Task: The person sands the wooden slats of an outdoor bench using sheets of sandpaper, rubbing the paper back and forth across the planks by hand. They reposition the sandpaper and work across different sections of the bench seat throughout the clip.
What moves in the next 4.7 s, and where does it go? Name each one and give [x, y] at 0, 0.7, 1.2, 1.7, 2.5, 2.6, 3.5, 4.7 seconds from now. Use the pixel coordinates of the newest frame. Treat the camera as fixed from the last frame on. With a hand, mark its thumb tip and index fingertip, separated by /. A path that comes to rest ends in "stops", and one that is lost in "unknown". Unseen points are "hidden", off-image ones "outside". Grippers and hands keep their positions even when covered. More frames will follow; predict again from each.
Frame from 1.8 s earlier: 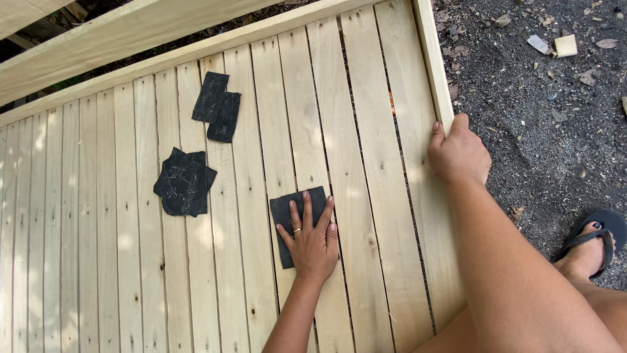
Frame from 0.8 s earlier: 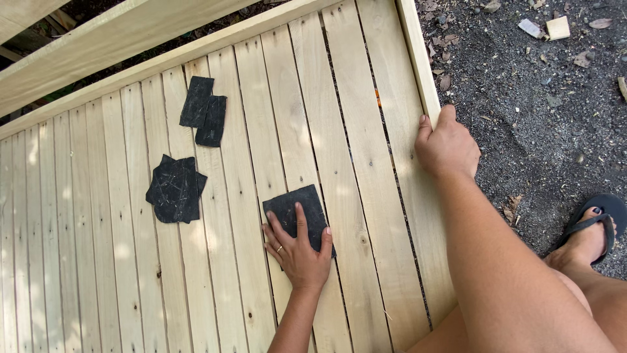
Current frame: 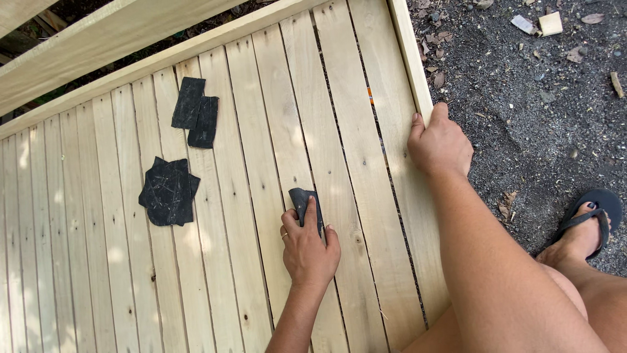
folded black sandpaper sheet: [306, 216] [307, 223] [309, 237] [305, 221] [309, 237] [311, 233] [328, 280] [319, 230]
left hand: [325, 232]/[310, 201] [318, 217]/[310, 196] [324, 224]/[320, 201] [320, 223]/[318, 199] [325, 239]/[323, 214] [326, 235]/[319, 210] [349, 272]/[341, 246] [334, 230]/[324, 206]
right hand: [418, 117]/[435, 123] [419, 116]/[437, 122] [421, 116]/[439, 121] [420, 116]/[439, 121] [423, 112]/[442, 118] [420, 120]/[445, 101] [362, 197]/[372, 168] [360, 201]/[370, 172]

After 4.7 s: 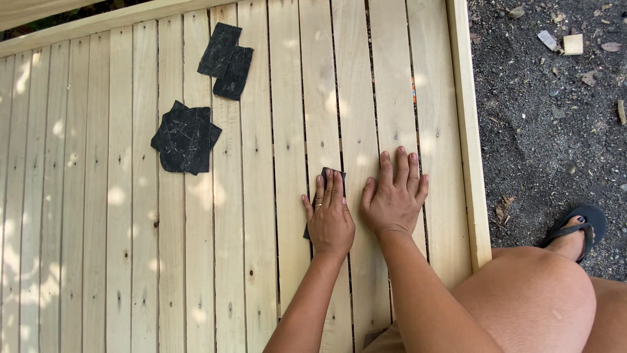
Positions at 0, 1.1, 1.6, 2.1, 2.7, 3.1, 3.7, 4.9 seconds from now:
folded black sandpaper sheet: [326, 204] [327, 212] [326, 186] [324, 184] [324, 189] [324, 202] [324, 192] [309, 181]
left hand: [342, 206]/[335, 181] [342, 215]/[340, 187] [341, 188]/[338, 160] [339, 186]/[336, 158] [340, 189]/[337, 161] [340, 204]/[337, 176] [341, 187]/[336, 159] [316, 186]/[300, 161]
right hand: [372, 181]/[387, 154] [372, 183]/[387, 155] [372, 182]/[386, 155] [372, 183]/[386, 155] [372, 183]/[386, 155] [372, 185]/[385, 157] [374, 182]/[388, 154] [378, 196]/[378, 173]

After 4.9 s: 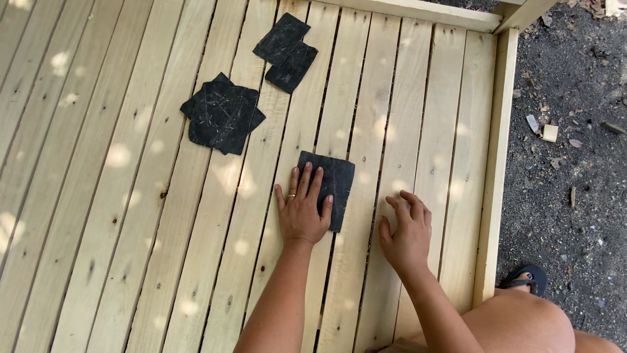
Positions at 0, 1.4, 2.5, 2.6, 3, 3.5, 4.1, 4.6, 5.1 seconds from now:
folded black sandpaper sheet: [322, 189] [365, 199] [331, 168] [317, 224] [325, 160] [323, 156] [325, 197] [331, 234] [330, 183]
left hand: [328, 195]/[318, 167] [290, 189]/[285, 162] [271, 192]/[263, 167] [269, 193]/[261, 168] [236, 219]/[218, 198] [232, 244]/[207, 224] [226, 229]/[201, 208] [231, 224]/[205, 204] [230, 232]/[204, 211]
right hand: [384, 219]/[390, 198] [356, 235]/[366, 187] [310, 204]/[310, 164] [302, 253]/[298, 209] [300, 192]/[304, 155] [301, 187]/[304, 149] [322, 234]/[304, 197] [290, 258]/[309, 215] [291, 198]/[311, 162]

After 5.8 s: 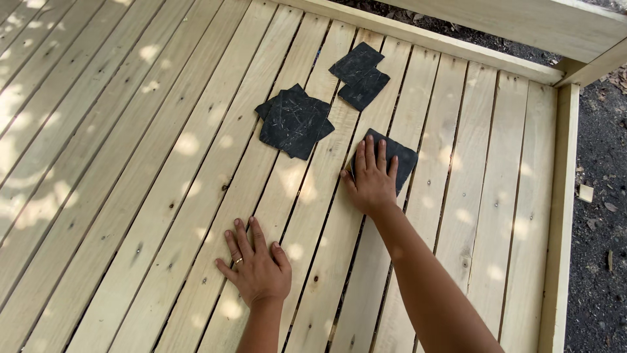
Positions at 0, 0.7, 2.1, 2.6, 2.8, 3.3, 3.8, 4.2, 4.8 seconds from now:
folded black sandpaper sheet: [382, 165] [358, 197] [370, 174] [330, 192] [325, 200] [338, 213] [380, 179] [356, 191] [348, 178]
right hand: [340, 175]/[358, 143] [336, 241]/[364, 186] [380, 201]/[392, 159] [333, 228]/[331, 186] [329, 235]/[327, 195] [346, 249]/[345, 211] [359, 220]/[384, 190] [341, 230]/[368, 196] [343, 210]/[352, 212]

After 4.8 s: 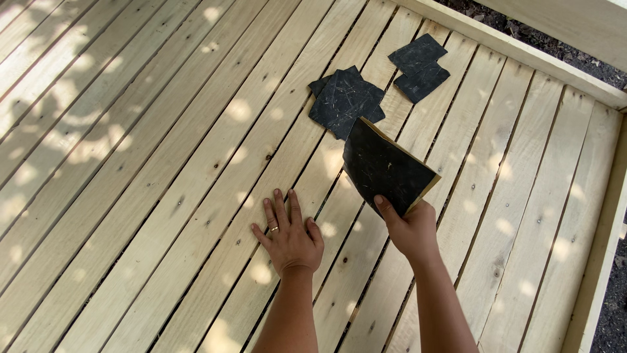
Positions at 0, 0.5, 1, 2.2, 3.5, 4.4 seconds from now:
folded black sandpaper sheet: [386, 170] [418, 184] [365, 197] [386, 175] [372, 206] [413, 267]
left hand: [308, 221]/[290, 191] [308, 221]/[290, 191] [307, 221]/[289, 191] [306, 217]/[289, 189] [326, 267]/[317, 237] [354, 259]/[355, 246]
right hand: [376, 200]/[383, 204] [421, 213]/[425, 195] [335, 218]/[353, 181] [363, 205]/[386, 182] [354, 233]/[372, 202] [383, 289]/[411, 263]

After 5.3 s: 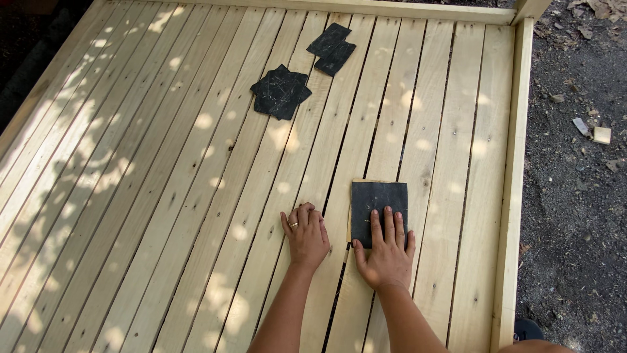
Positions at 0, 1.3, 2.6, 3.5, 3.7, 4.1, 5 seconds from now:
left hand: [321, 222]/[319, 218] [323, 226]/[315, 220] [316, 220]/[319, 220] [314, 196]/[312, 195] [313, 207]/[315, 206] [320, 205]/[323, 199] [322, 213]/[323, 215]

